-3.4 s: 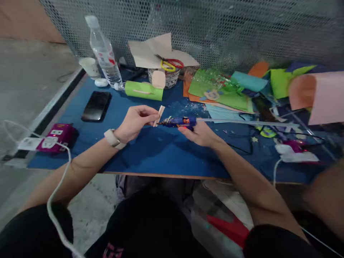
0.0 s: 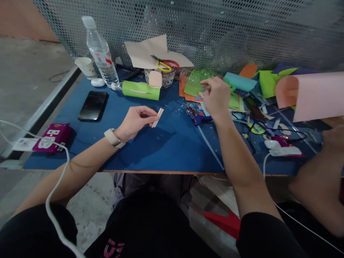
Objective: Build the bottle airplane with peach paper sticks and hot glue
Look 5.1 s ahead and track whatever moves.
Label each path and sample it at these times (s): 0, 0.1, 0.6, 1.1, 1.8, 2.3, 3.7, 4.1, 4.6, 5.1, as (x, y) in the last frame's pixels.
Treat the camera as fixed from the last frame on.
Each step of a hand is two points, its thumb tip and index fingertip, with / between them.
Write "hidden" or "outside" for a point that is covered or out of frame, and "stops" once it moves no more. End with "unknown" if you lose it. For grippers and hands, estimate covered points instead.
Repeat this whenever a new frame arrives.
peach paper stick: (157, 118) (158, 117) (158, 119) (158, 118) (157, 112) (156, 109) (159, 110) (160, 110) (161, 110) (157, 114)
left hand: (163, 118)/(158, 118) (163, 118)/(157, 117) (164, 120)/(158, 118) (163, 119)/(157, 117) (161, 113)/(154, 110) (162, 111)/(152, 110) (161, 110)/(153, 94) (160, 110)/(154, 93) (160, 115)/(152, 89) (162, 118)/(156, 92)
right hand: (205, 85)/(198, 86) (198, 92)/(192, 91) (160, 120)/(159, 121) (195, 87)/(200, 96) (155, 128)/(161, 113) (156, 117)/(162, 116) (165, 109)/(167, 111) (167, 107)/(168, 110) (166, 109)/(168, 110) (162, 115)/(165, 115)

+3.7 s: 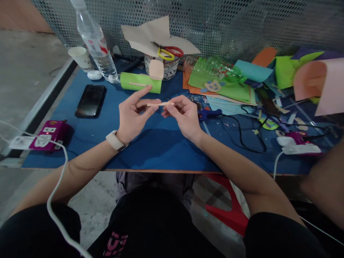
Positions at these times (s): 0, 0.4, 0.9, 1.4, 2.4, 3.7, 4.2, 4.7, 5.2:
left hand: (162, 105)/(153, 87) (161, 105)/(153, 86) (161, 111)/(152, 80) (164, 113)/(157, 84) (162, 114)/(158, 86) (163, 112)/(158, 88) (159, 107)/(154, 88) (158, 107)/(154, 85) (155, 106)/(154, 86)
right hand: (166, 104)/(169, 106) (168, 102)/(169, 105) (168, 104)/(170, 105) (162, 111)/(167, 110) (164, 109)/(170, 107) (164, 115)/(167, 112) (164, 117)/(166, 116) (167, 106)/(172, 105) (168, 105)/(172, 105)

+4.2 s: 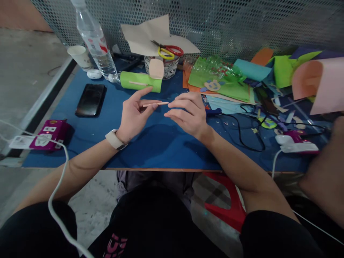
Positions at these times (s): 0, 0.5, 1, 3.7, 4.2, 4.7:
left hand: (160, 106)/(154, 87) (159, 106)/(154, 84) (156, 105)/(154, 85) (160, 109)/(159, 94) stops
right hand: (164, 116)/(166, 114) (167, 105)/(172, 104) (169, 104)/(173, 104) unknown

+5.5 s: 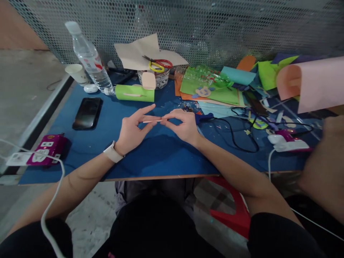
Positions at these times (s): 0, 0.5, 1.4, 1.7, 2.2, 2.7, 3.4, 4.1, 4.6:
peach paper stick: (155, 121) (156, 120) (158, 120) (157, 123) (158, 121) (159, 120) (158, 125) (155, 138) (154, 137)
green paper-wrapped bottle airplane with peach wings: (134, 93) (134, 93) (134, 93) (134, 93) (134, 93) (134, 93) (136, 92) (133, 84) (139, 91)
left hand: (158, 122)/(156, 105) (159, 122)/(149, 101) (159, 120)/(152, 104) (162, 125)/(156, 107) (160, 122)/(155, 109) (140, 99)/(134, 92) (133, 101)/(132, 85) (120, 86)/(135, 96) (125, 94)/(141, 102)
right hand: (159, 121)/(160, 122) (161, 121)/(164, 122) (162, 120)/(164, 121) (161, 122)/(162, 124) (162, 121)/(163, 123) (163, 120)/(164, 123) (161, 126)/(164, 128) (160, 131)/(159, 128) (204, 122)/(195, 116)

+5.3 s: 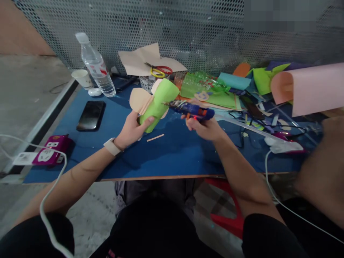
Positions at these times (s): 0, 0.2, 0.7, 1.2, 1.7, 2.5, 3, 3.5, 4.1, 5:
blue hot glue gun: (192, 110) (177, 120) (174, 119) (173, 120) (173, 120) (173, 120) (176, 119) (175, 120) (175, 118) (177, 117)
left hand: (157, 116)/(153, 106) (159, 119)/(156, 109) (159, 123)/(157, 108) (158, 122)/(158, 103) (158, 122)/(157, 104) (158, 122)/(155, 103) (157, 121)/(154, 103) (158, 121)/(154, 102) (158, 121)/(152, 101) (157, 121)/(149, 98)
right hand: (184, 119)/(183, 117) (169, 126)/(173, 125) (166, 126)/(173, 129) (165, 127)/(172, 131) (164, 128)/(171, 132) (164, 129)/(171, 132) (165, 127)/(176, 133) (164, 128)/(174, 133) (167, 125)/(172, 132) (168, 124)/(173, 129)

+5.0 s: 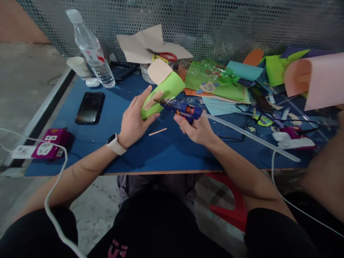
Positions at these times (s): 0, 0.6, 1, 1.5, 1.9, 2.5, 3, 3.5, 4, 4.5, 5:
blue hot glue gun: (183, 109) (180, 111) (184, 109) (188, 107) (191, 104) (198, 104) (203, 101) (199, 106) (202, 110) stops
peach paper stick: (158, 132) (158, 132) (158, 132) (158, 132) (158, 132) (158, 132) (158, 132) (158, 132) (156, 134) (155, 105) (161, 98)
green paper-wrapped bottle airplane with peach wings: (163, 94) (163, 93) (163, 93) (162, 93) (162, 93) (158, 89) (142, 83) (142, 84) (151, 88) (158, 87) (164, 89)
left hand: (160, 114)/(151, 88) (161, 115)/(154, 92) (159, 113)/(153, 92) (161, 114)/(154, 91) (161, 114)/(152, 89) (158, 111)/(150, 87) (140, 93)/(139, 88) (141, 96)/(138, 95) (153, 105)/(148, 92) (160, 113)/(155, 90) (161, 118)/(158, 93)

